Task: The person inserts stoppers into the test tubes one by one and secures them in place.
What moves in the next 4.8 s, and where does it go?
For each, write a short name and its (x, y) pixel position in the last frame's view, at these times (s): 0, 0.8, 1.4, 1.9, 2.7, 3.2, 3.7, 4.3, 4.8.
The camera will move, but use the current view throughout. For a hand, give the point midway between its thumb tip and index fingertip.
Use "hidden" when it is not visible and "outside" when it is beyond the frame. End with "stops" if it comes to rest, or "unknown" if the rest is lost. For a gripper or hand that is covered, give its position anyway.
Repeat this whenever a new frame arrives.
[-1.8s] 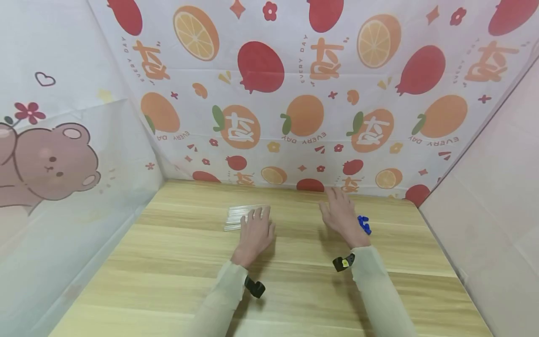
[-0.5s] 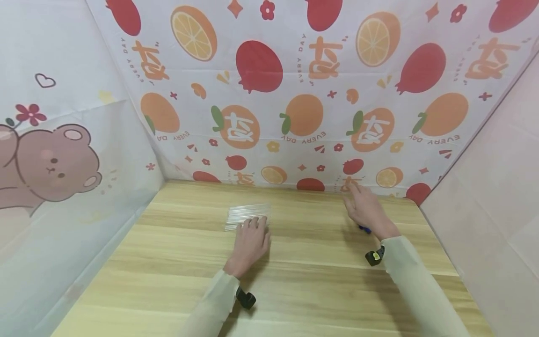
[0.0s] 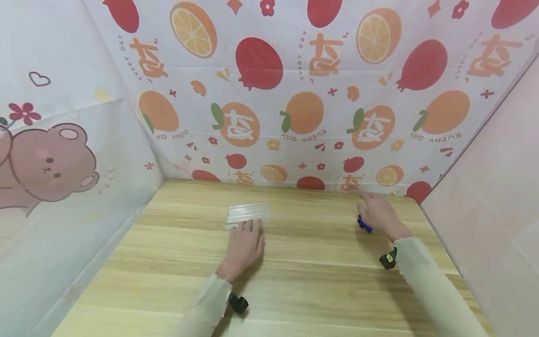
blue stopper: (369, 230) (369, 230) (369, 230) (368, 228) (369, 228) (372, 218) (364, 204) (349, 194) (340, 192)
left hand: (247, 229) (245, 230) (243, 231) (243, 230) (240, 229) (238, 228) stops
right hand: (346, 199) (364, 219) (358, 233) (359, 233) (358, 234) (360, 222) (352, 208) (336, 199) (328, 197)

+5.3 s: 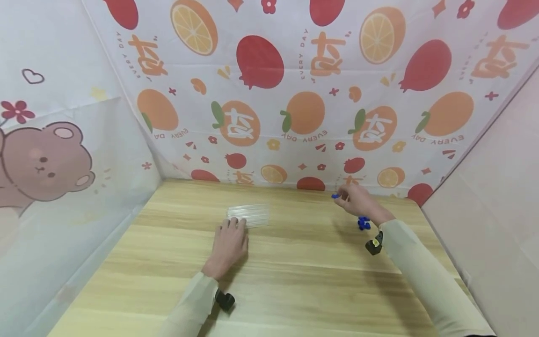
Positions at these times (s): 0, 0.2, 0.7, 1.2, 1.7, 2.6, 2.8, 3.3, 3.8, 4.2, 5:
blue stopper: (335, 197) (332, 197) (327, 198) (325, 199) (323, 201) (318, 202) (318, 203) (318, 201) (314, 198) (310, 197) (305, 196)
clear test tube: (248, 226) (248, 226) (248, 226) (248, 226) (248, 229) (249, 231) (250, 228) (253, 220) (256, 215) (260, 214) (266, 210)
left hand: (230, 230) (227, 233) (225, 234) (225, 234) (225, 234) (224, 236) (222, 233) (232, 224) (238, 218) (240, 216) (244, 215)
right hand: (322, 201) (319, 200) (314, 202) (312, 203) (309, 205) (305, 207) (305, 208) (304, 205) (300, 202) (295, 201) (291, 200)

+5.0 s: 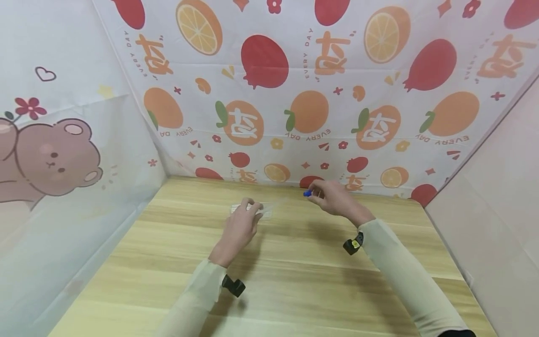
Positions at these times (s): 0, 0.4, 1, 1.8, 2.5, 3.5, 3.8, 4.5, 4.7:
blue stopper: (307, 194) (303, 195) (302, 198) (303, 202) (302, 209) (302, 201) (304, 198) (314, 193) (318, 194)
clear test tube: (269, 208) (271, 207) (276, 208) (280, 210) (281, 214) (284, 213) (288, 214) (301, 214) (305, 216)
left hand: (247, 212) (249, 212) (253, 212) (258, 215) (257, 218) (262, 219) (268, 221) (280, 227) (282, 229)
right hand: (293, 198) (289, 200) (287, 202) (289, 206) (289, 213) (286, 204) (289, 199) (299, 193) (303, 194)

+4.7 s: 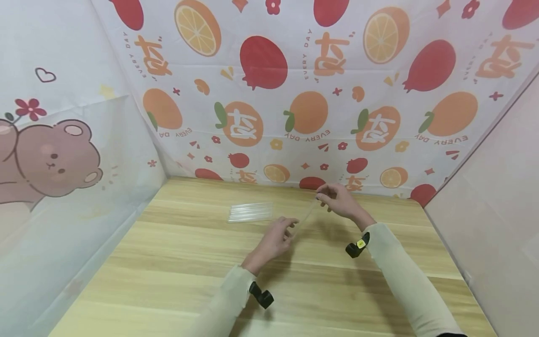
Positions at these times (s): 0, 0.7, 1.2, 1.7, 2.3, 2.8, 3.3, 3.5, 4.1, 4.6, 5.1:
blue stopper: (318, 196) (323, 197) (318, 197) (315, 198) (319, 200) (325, 201) (336, 210) (336, 218) (339, 226) stops
clear test tube: (305, 217) (315, 223) (319, 226) (319, 226) (318, 228) (316, 228) (314, 227) (311, 228) (315, 224) stops
left hand: (282, 231) (294, 237) (304, 237) (308, 240) (305, 243) (298, 242) (288, 237) (282, 233) (284, 223) stops
right hand: (303, 195) (308, 197) (303, 199) (300, 201) (303, 202) (309, 203) (321, 212) (321, 219) (326, 231) stops

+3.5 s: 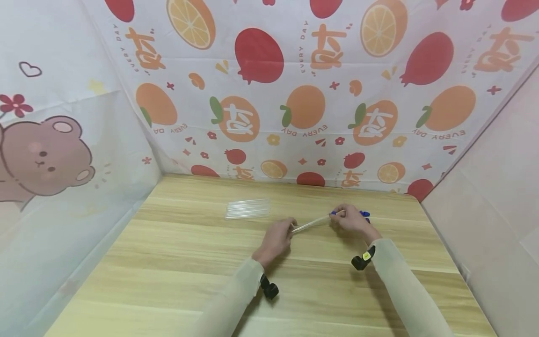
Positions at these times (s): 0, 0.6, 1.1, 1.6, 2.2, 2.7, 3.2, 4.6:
blue stopper: (334, 214) (337, 222) (337, 224) stops
left hand: (280, 230) (281, 220) (282, 221) (282, 220) (280, 220) (282, 221) (280, 221) (227, 223)
right hand: (318, 216) (324, 227) (325, 227) (324, 227) (322, 227) (324, 226) (335, 209) (356, 225)

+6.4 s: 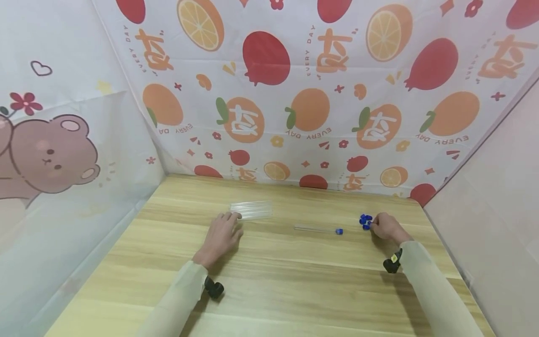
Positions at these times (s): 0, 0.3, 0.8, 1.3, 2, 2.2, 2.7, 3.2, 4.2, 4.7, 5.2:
blue stopper: (369, 218) (370, 219) (365, 212) (361, 206) (351, 203) (350, 201) (349, 203) (347, 202) (345, 202) (342, 197) (335, 196)
clear test tube: (251, 218) (251, 218) (251, 218) (251, 218) (251, 218) (252, 220) (252, 221) (252, 222) (252, 220) (255, 212) (260, 209)
left hand: (226, 225) (226, 224) (228, 218) (227, 219) (227, 219) (228, 222) (229, 223) (231, 223) (230, 221) (233, 213) (237, 210)
right hand: (361, 228) (362, 225) (356, 215) (349, 210) (341, 206) (339, 206) (337, 206) (336, 205) (333, 204) (329, 199) (322, 198)

